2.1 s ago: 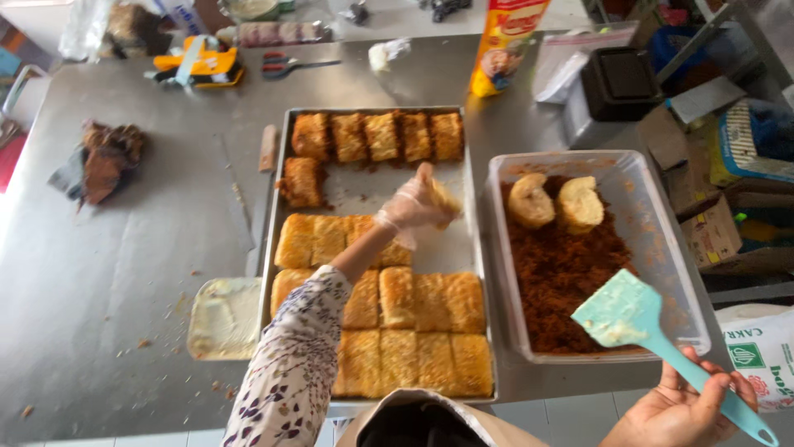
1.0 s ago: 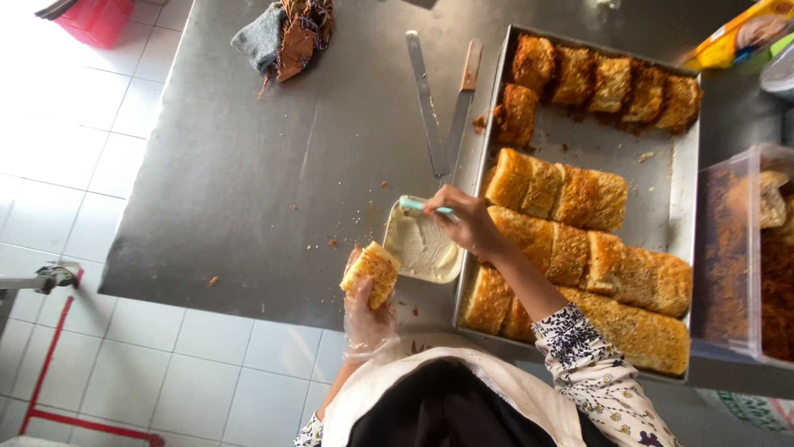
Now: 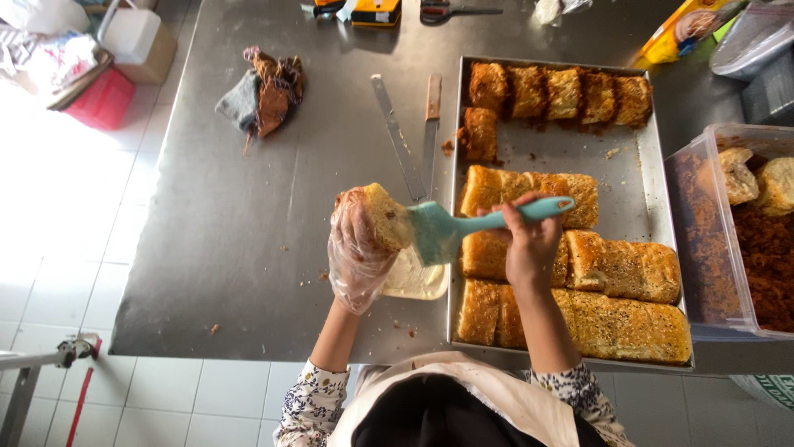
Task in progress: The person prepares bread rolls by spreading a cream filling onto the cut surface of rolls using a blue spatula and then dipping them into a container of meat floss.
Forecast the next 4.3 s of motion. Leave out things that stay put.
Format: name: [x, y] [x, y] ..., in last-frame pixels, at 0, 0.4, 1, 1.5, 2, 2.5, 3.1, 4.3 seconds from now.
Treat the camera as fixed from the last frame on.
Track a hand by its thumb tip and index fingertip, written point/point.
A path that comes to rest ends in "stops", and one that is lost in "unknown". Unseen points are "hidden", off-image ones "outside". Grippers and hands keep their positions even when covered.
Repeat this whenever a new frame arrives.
light blue silicone brush: [478, 223] [476, 229] [466, 244] [466, 242] [481, 246] [498, 243] [481, 228] [435, 238]
sesame bread roll: [378, 219] [385, 223] [376, 215] [369, 221] [381, 230] [377, 227] [408, 237] [363, 270]
left hand: [406, 241]/[362, 207] [396, 224]/[384, 202] [399, 224]/[382, 201] [400, 229]/[352, 214] [419, 242]/[374, 217] [397, 237]/[377, 215] [450, 275]/[366, 210] [367, 293]/[319, 252]
right hand: [506, 204]/[515, 203] [510, 211]/[516, 213] [499, 237]/[506, 235] [488, 235]/[496, 234] [507, 241]/[519, 238] [535, 238]/[545, 236] [508, 216]/[515, 218] [432, 230]/[436, 229]

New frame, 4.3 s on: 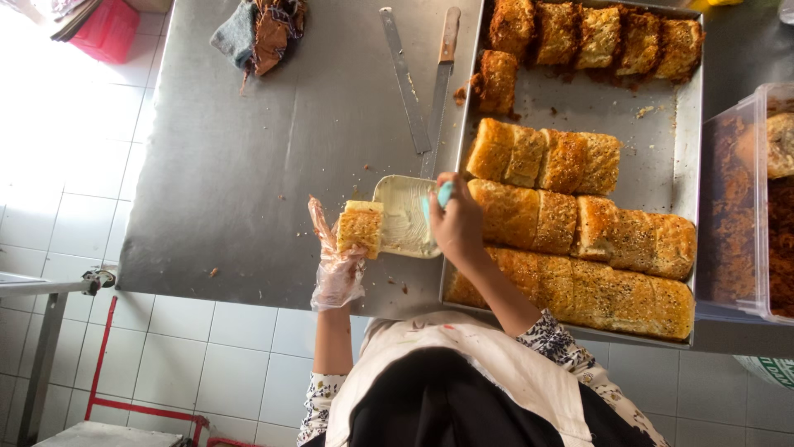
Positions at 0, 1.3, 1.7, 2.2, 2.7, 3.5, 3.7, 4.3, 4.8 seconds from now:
light blue silicone brush: [437, 200] [485, 196] [478, 211] [476, 203] [469, 220] [473, 230] [468, 238] [624, 247] outside
sesame bread roll: [360, 230] [378, 183] [359, 187] [359, 194] [385, 189] [353, 198] [359, 197] [499, 199] [752, 194]
left hand: [361, 254]/[316, 210] [378, 209]/[335, 157] [350, 205]/[354, 178] [356, 212]/[355, 166] [417, 205]/[366, 223] [345, 219]/[345, 172] [359, 212]/[349, 172] [545, 222]/[533, 133] outside
right hand: [434, 191]/[438, 191] [518, 191]/[532, 188] [510, 204]/[522, 205] [507, 196]/[517, 200] [495, 227]/[509, 232] [497, 235]/[509, 240] [502, 242]/[517, 246] [666, 266]/[669, 275] outside

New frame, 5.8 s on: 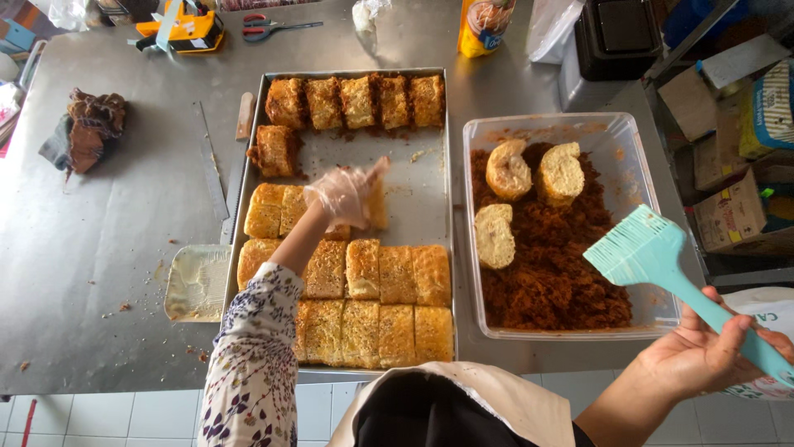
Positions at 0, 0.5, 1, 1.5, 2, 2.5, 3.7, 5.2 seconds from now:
light blue silicone brush: [680, 286] [650, 288] [397, 246] [181, 244] [186, 253] [111, 262] [111, 281] [100, 272]
sesame bread roll: [368, 206] [380, 174] [115, 284] [150, 314] [151, 314] [105, 269] [98, 266] [93, 263]
left hand: [359, 223]/[376, 166] [380, 195]/[383, 132] [124, 296]/[98, 263] [137, 320]/[134, 302] [137, 316]/[144, 305] [146, 275]/[58, 258] [143, 283]/[30, 240] [120, 264]/[74, 236]
right hand: [733, 323]/[755, 333] [707, 324]/[726, 334] [437, 241]/[451, 239] [169, 237]/[175, 238] [179, 230]/[179, 225] [128, 258]/[125, 257] [130, 277]/[123, 274] [121, 266]/[122, 268]

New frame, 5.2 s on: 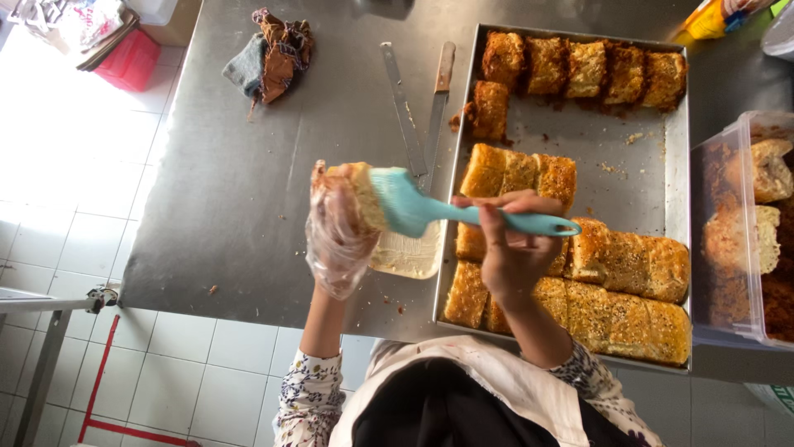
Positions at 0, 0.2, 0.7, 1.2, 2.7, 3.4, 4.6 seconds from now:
light blue silicone brush: [457, 214] [455, 213] [478, 206] [478, 216] [414, 189] [427, 205] [402, 215]
sesame bread roll: [356, 199] [358, 198] [383, 218] [402, 235] [362, 261] [362, 253] [343, 255]
left hand: [381, 203]/[350, 167] [390, 212]/[350, 181] [432, 236]/[353, 191] [438, 247]/[336, 210] [377, 276]/[317, 261] [371, 266]/[317, 251] [340, 263]/[329, 253]
right hand: [485, 211]/[491, 213] [479, 206]/[489, 206] [503, 192]/[510, 194] [505, 203]/[511, 200] [410, 194]/[411, 191] [421, 192]/[425, 193] [397, 191]/[397, 185]

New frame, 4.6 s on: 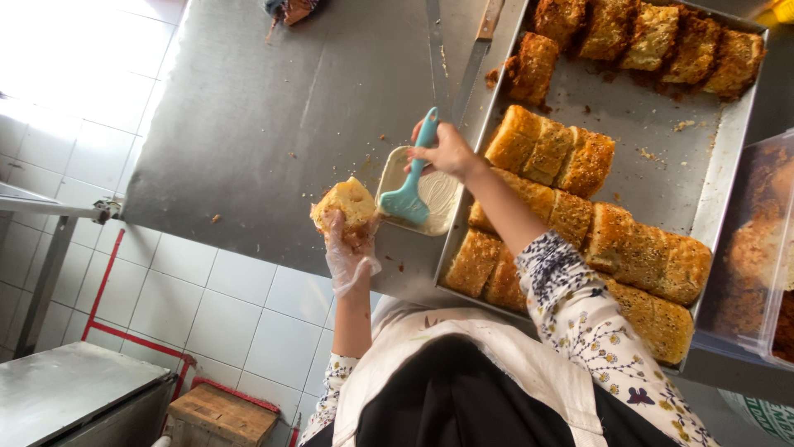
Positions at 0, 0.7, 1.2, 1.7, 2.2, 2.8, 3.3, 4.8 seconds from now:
light blue silicone brush: [413, 176] [455, 216] [463, 206] [477, 185] [458, 205] [493, 213] [458, 248] outside
sesame bread roll: [344, 207] [345, 171] [359, 175] [366, 196] [390, 189] [359, 198] [353, 197] outside
left hand: [339, 216]/[330, 203] [353, 191]/[300, 160] [372, 204]/[341, 161] [381, 227]/[333, 161] [416, 220]/[362, 173] [352, 226]/[350, 164] [352, 215]/[322, 159] outside
right hand: [413, 148]/[413, 141] [487, 197]/[494, 199] [485, 203]/[496, 203] [520, 170]/[526, 171] [474, 216]/[495, 219] [520, 229]/[532, 233] [492, 271]/[498, 278] outside

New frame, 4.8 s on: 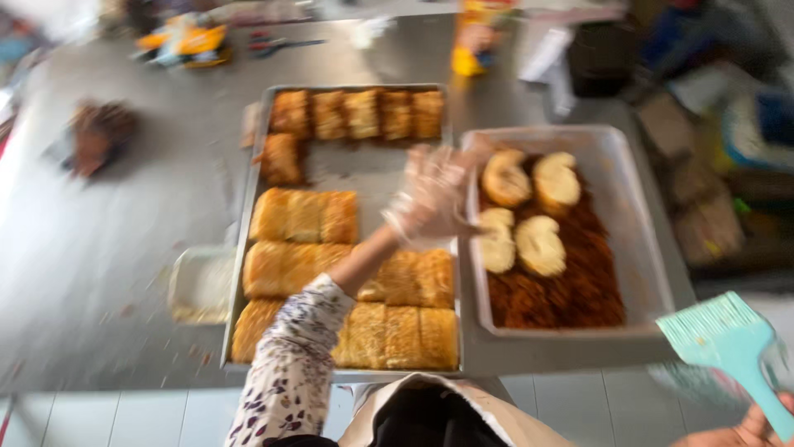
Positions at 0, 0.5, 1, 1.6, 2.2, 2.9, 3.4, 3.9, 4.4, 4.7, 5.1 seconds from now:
light blue silicone brush: [752, 380] [699, 296] [507, 269] [289, 240] [153, 263] [153, 263] [153, 263] [153, 263] [135, 260] [87, 249] [93, 245]
sesame bread roll: [339, 216] [350, 207] [354, 189] [102, 254] [49, 290] outside [50, 319] [123, 311] [161, 327] [163, 332] [174, 327]
left hand: [490, 241]/[479, 147] [371, 241]/[348, 176] [366, 210]/[352, 168] [93, 290]/[67, 231] [31, 296]/[8, 243] outside [56, 316]/[43, 280] [95, 315]/[100, 291] [143, 333]/[136, 320] [174, 344]/[147, 335] [186, 343]/[161, 328]
right hand: outside [754, 330]/[755, 317] unknown

